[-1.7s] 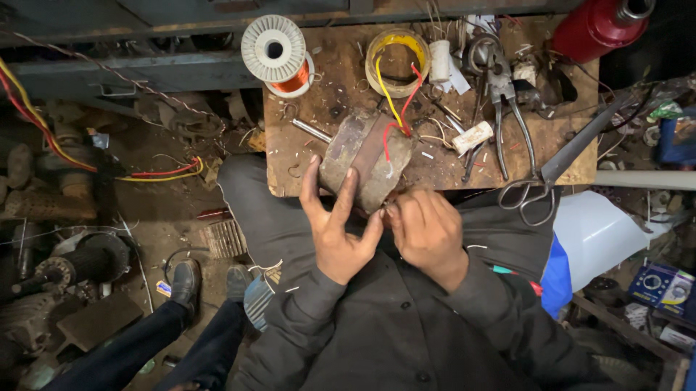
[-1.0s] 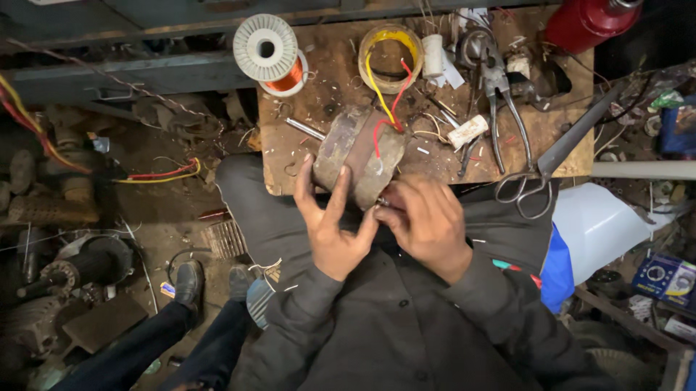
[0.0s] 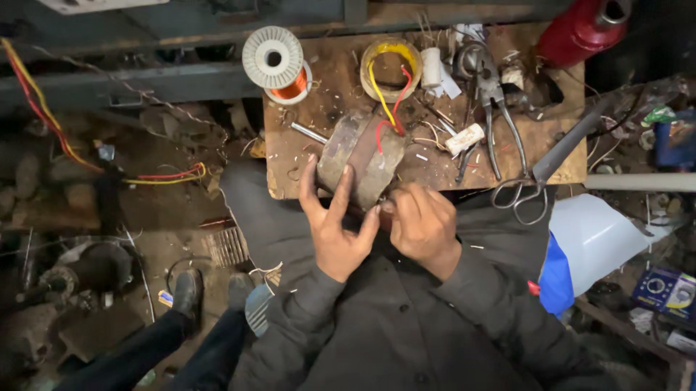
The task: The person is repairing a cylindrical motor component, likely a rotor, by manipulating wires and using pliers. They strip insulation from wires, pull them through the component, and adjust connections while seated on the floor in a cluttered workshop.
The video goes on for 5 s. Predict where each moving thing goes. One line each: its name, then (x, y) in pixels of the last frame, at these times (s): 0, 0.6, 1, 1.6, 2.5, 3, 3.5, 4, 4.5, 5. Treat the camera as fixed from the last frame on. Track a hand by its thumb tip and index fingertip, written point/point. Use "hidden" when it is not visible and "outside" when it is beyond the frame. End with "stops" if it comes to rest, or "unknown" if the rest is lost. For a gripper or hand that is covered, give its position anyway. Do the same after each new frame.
left hand: (375, 209)/(349, 168) (382, 202)/(355, 158) (387, 196)/(356, 158) (387, 195)/(358, 157) (383, 191)/(356, 154) (387, 191)/(357, 155) (388, 188)/(359, 154) (386, 194)/(355, 157) stops
right hand: (389, 198)/(395, 190) (410, 221)/(405, 199) (393, 203)/(403, 186) (391, 197)/(396, 186) (389, 196)/(399, 191) (389, 186)/(398, 185) (390, 192)/(405, 192) (394, 194)/(403, 187) (394, 199)/(401, 189) (389, 194)/(394, 191)

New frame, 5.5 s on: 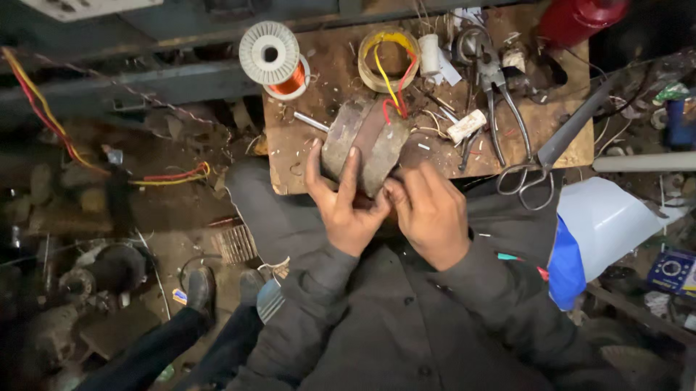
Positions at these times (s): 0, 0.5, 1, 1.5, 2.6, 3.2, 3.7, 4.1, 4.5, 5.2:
cylindrical metal motor with wires: (364, 144) (363, 146) (362, 145) (362, 146) (354, 164) (355, 171) (350, 175) (345, 176) (352, 145) (351, 152)
left hand: (383, 186)/(352, 150) (384, 184)/(352, 150) (385, 185)/(352, 151) (387, 187)/(352, 153) (309, 187)/(301, 159) (365, 155)/(344, 113) (353, 169)/(335, 123) (349, 177)/(330, 126) (355, 177)/(335, 112) (377, 176)/(344, 128)
right hand: (389, 187)/(401, 187) (384, 186)/(397, 182) (387, 185)/(398, 178) (384, 188)/(394, 179) (410, 207)/(402, 217) (409, 197)/(409, 203) (410, 196)/(407, 190) (407, 191)/(405, 185) (402, 197)/(404, 171) (397, 202)/(394, 176)

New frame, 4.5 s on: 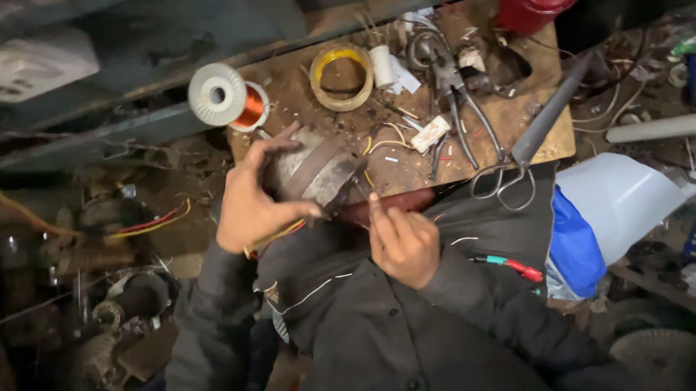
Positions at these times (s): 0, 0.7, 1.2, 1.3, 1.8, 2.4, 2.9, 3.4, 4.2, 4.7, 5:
left hand: (319, 208)/(291, 142) (342, 203)/(298, 161) (341, 198)/(300, 160) (340, 198)/(300, 161) (340, 196)/(296, 161) (344, 197)/(302, 159) (339, 194)/(301, 157) (339, 193)/(310, 163) (323, 195)/(310, 163) (338, 198)/(307, 160) (361, 210)/(310, 161)
right hand: (376, 218)/(373, 193) (372, 224)/(362, 200) (386, 202)/(381, 180) (403, 167)/(401, 153) (367, 137)/(364, 127) (354, 203)/(358, 196) (352, 197)/(349, 185) (354, 196)/(352, 185) (351, 198)/(353, 184) (365, 211)/(368, 185) (378, 212)/(367, 190)

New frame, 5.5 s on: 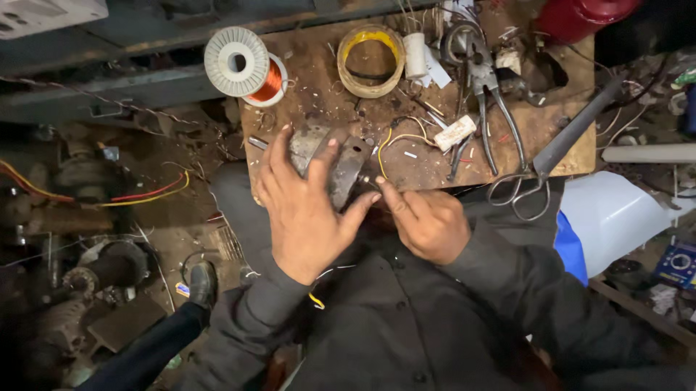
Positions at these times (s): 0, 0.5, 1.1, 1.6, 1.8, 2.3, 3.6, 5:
cylindrical metal motor with wires: (325, 165) (321, 165) (321, 164) (318, 168) (321, 170) (319, 171) (329, 143) (329, 150)
large steel pliers: (485, 90) (485, 90) (485, 90) (485, 90) (485, 90) (485, 90) (525, 57) (437, 190)
left hand: (371, 194)/(332, 139) (359, 197)/(367, 175) (359, 192)/(363, 170) (358, 200)/(363, 172) (361, 204)/(366, 169) (365, 203)/(368, 174) (369, 164)/(322, 101) (387, 174)/(342, 118)
right hand: (396, 205)/(381, 177) (402, 209)/(385, 180) (400, 208)/(384, 177) (399, 213)/(384, 181) (401, 211)/(384, 180) (399, 211)/(384, 179) (502, 113)/(519, 104) (463, 231)/(461, 209)

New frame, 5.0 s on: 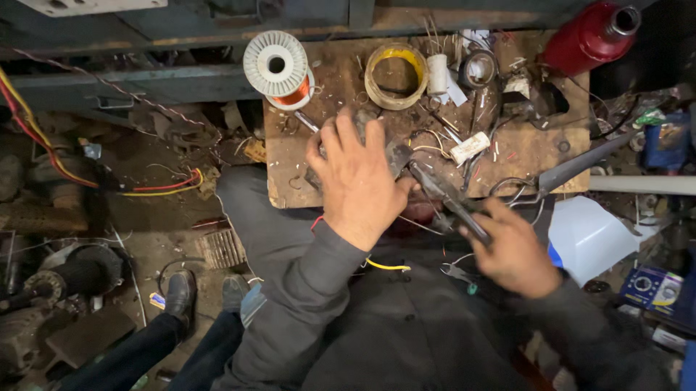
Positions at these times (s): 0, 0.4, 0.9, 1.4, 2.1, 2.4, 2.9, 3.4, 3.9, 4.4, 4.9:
large steel pliers: (451, 200) (453, 195) (454, 193) (447, 206) (454, 191) (454, 191) (456, 200) (460, 199) (464, 198) (465, 198) (473, 183)
right hand: (470, 240)/(467, 220) (473, 238)/(482, 205) (468, 230)/(476, 207) (467, 247)/(464, 227) (470, 234)/(483, 222) (468, 230)/(478, 208) (464, 236)/(469, 225) (467, 237)/(475, 238) (481, 241)/(475, 232) (479, 241)/(474, 234) (491, 223)/(492, 189)

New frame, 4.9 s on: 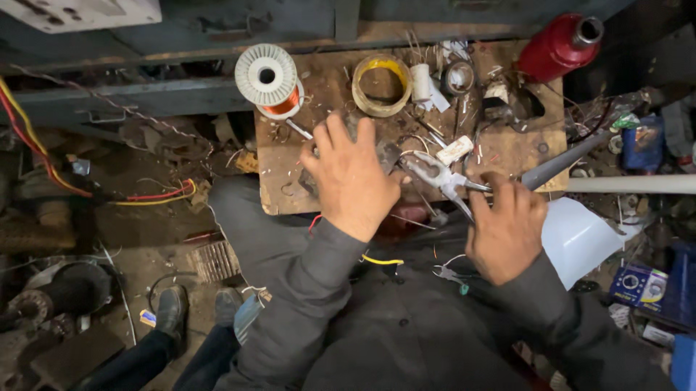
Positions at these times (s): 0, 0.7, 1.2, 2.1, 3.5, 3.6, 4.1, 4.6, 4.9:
large steel pliers: (452, 184) (450, 195) (443, 194) (449, 186) (443, 193) (451, 191) (444, 183) (448, 180) (450, 189)
right hand: (474, 223)/(473, 190) (466, 242)/(458, 237) (464, 234)/(470, 231) (462, 221)/(468, 209) (471, 235)/(466, 221) (467, 240)/(460, 247) (475, 234)/(473, 218) (485, 213)/(491, 210) (483, 241)/(488, 251)

